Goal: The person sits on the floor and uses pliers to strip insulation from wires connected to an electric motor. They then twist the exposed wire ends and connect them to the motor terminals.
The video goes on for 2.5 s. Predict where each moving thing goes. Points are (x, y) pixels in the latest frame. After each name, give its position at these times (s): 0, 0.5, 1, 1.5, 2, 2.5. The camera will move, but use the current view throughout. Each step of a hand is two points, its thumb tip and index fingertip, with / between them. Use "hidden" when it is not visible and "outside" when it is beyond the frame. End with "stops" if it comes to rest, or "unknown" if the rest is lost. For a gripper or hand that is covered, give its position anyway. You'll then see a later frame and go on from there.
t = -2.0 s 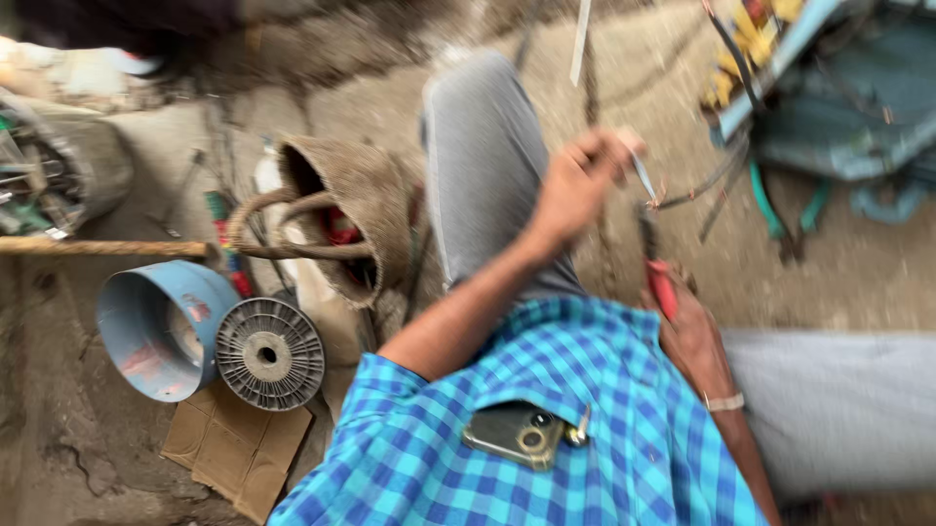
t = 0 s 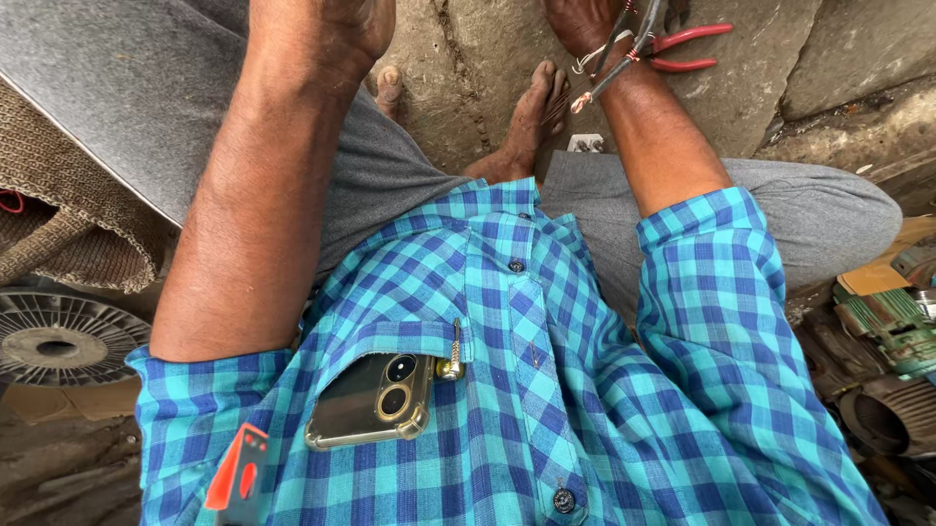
short grey insulation sleeve: hidden hidden hidden (553, 27) (409, 3) hidden
right hand: outside (570, 9)/(581, 21) (630, 105)/(621, 104) (587, 38)/(620, 23) outside unknown

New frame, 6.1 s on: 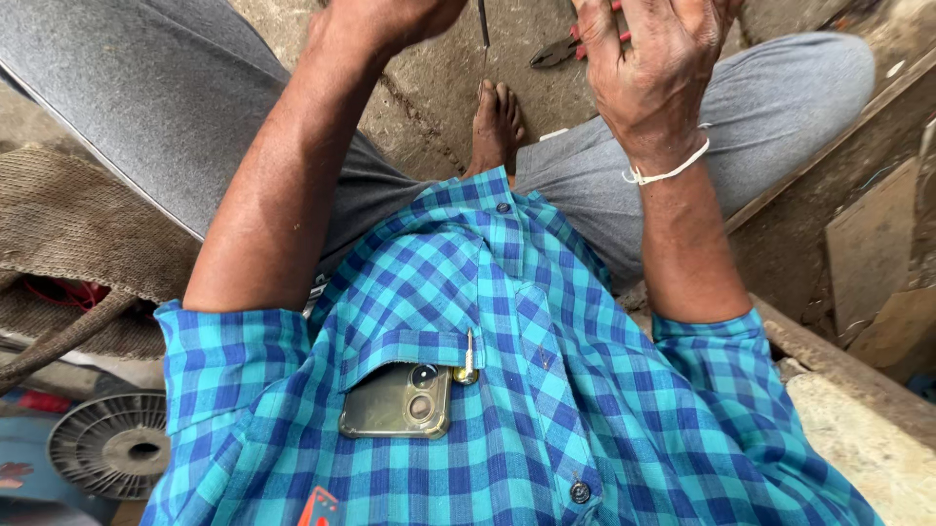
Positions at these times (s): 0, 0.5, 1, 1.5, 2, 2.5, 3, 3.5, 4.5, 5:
motor lead wire with copper end: hidden outside outside outside outside outside outside outside outside (487, 24)

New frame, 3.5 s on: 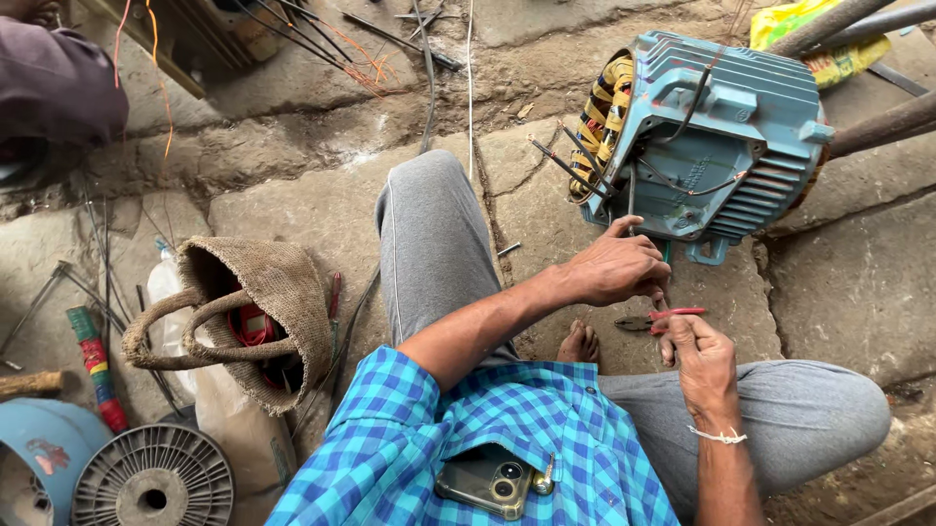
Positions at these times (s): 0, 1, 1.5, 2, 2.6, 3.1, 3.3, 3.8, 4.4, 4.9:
motor lead wire with copper end: (641, 256) (645, 269) (601, 295) (602, 306) hidden hidden hidden hidden hidden hidden
left hand: (657, 296)/(655, 288) (644, 277)/(643, 266) (575, 261)/(585, 273) (585, 287)/(579, 296) (590, 304)/(591, 306) (594, 300)/(592, 311) (594, 298)/(594, 311) (598, 300)/(597, 311) (599, 303)/(600, 307) (615, 307)/(611, 314)
right hand: (674, 315)/(657, 318) (672, 305)/(668, 302) (612, 307)/(612, 314) (611, 296)/(611, 308) (623, 302)/(616, 313) (613, 313)/(613, 316) (616, 315)/(615, 317) (619, 314)/(615, 317) (625, 310)/(629, 314) (637, 312)/(622, 321)

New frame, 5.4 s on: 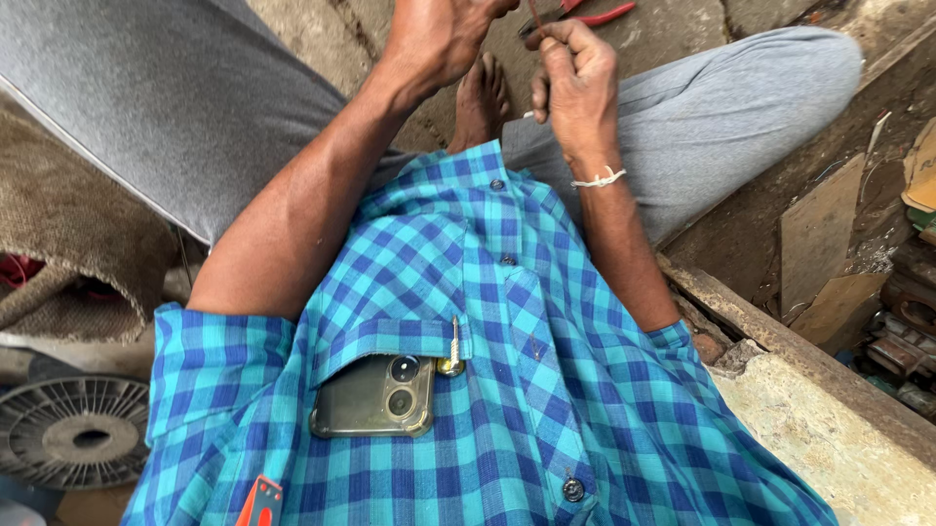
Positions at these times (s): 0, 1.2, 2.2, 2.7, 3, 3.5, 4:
motor lead wire with copper end: (534, 15) outside outside outside outside outside outside
left hand: outside/(506, 2) outside outside outside outside outside outside
right hand: (546, 41)/(530, 47) (542, 7)/(531, 3) outside outside (514, 36)/outside (501, 14)/(494, 7) outside

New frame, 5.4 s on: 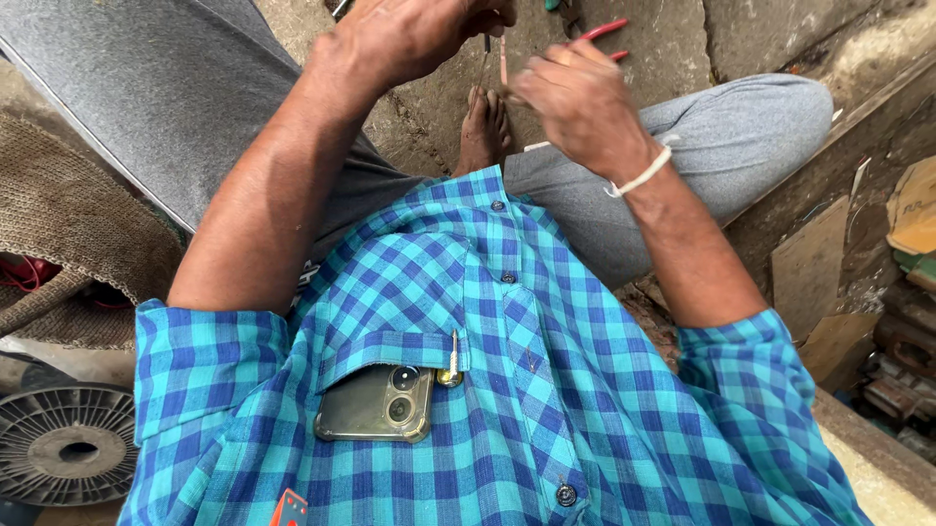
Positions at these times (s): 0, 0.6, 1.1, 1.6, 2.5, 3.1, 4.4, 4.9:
motor lead wire with copper end: (502, 51) (509, 48) (497, 65) (513, 50) outside outside (501, 36) (469, 17)
right hand: (526, 87)/(525, 86) (527, 93)/(522, 90) (513, 104)/(509, 104) (526, 109)/(527, 94) (533, 40)/(533, 15) (542, 46)/(531, 33) (510, 94)/(498, 95) (493, 119)/(495, 114)

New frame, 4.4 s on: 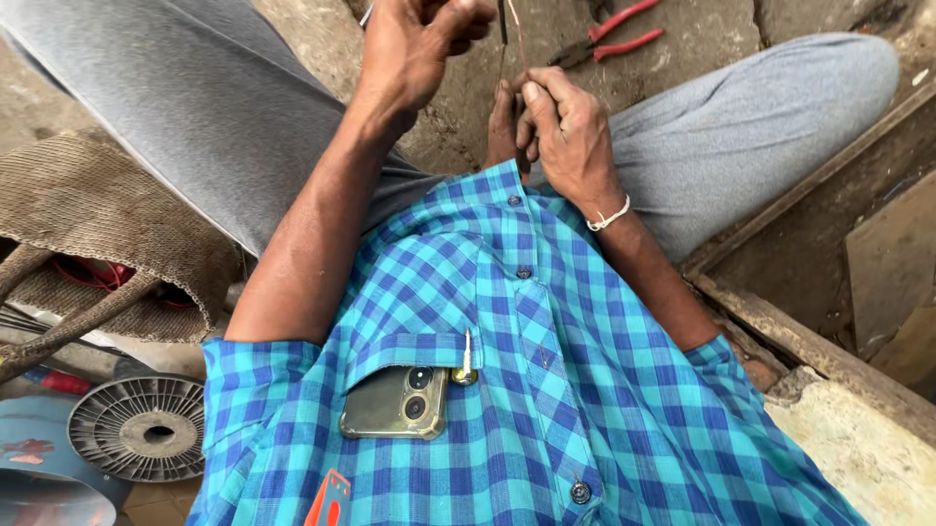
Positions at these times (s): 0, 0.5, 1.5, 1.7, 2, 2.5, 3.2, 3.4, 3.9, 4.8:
motor lead wire with copper end: (516, 26) (485, 11) outside outside outside outside outside outside outside outside
left hand: outside/(482, 6) (489, 21)/(500, 14) outside outside outside outside outside outside outside outside
right hand: (528, 83)/(517, 85) (514, 109)/(515, 104) (511, 87)/(506, 49) (553, 40)/(555, 19) (566, 15)/(557, 18) (564, 9)/outside outside (562, 1)/(548, 14) (562, 18)/outside outside

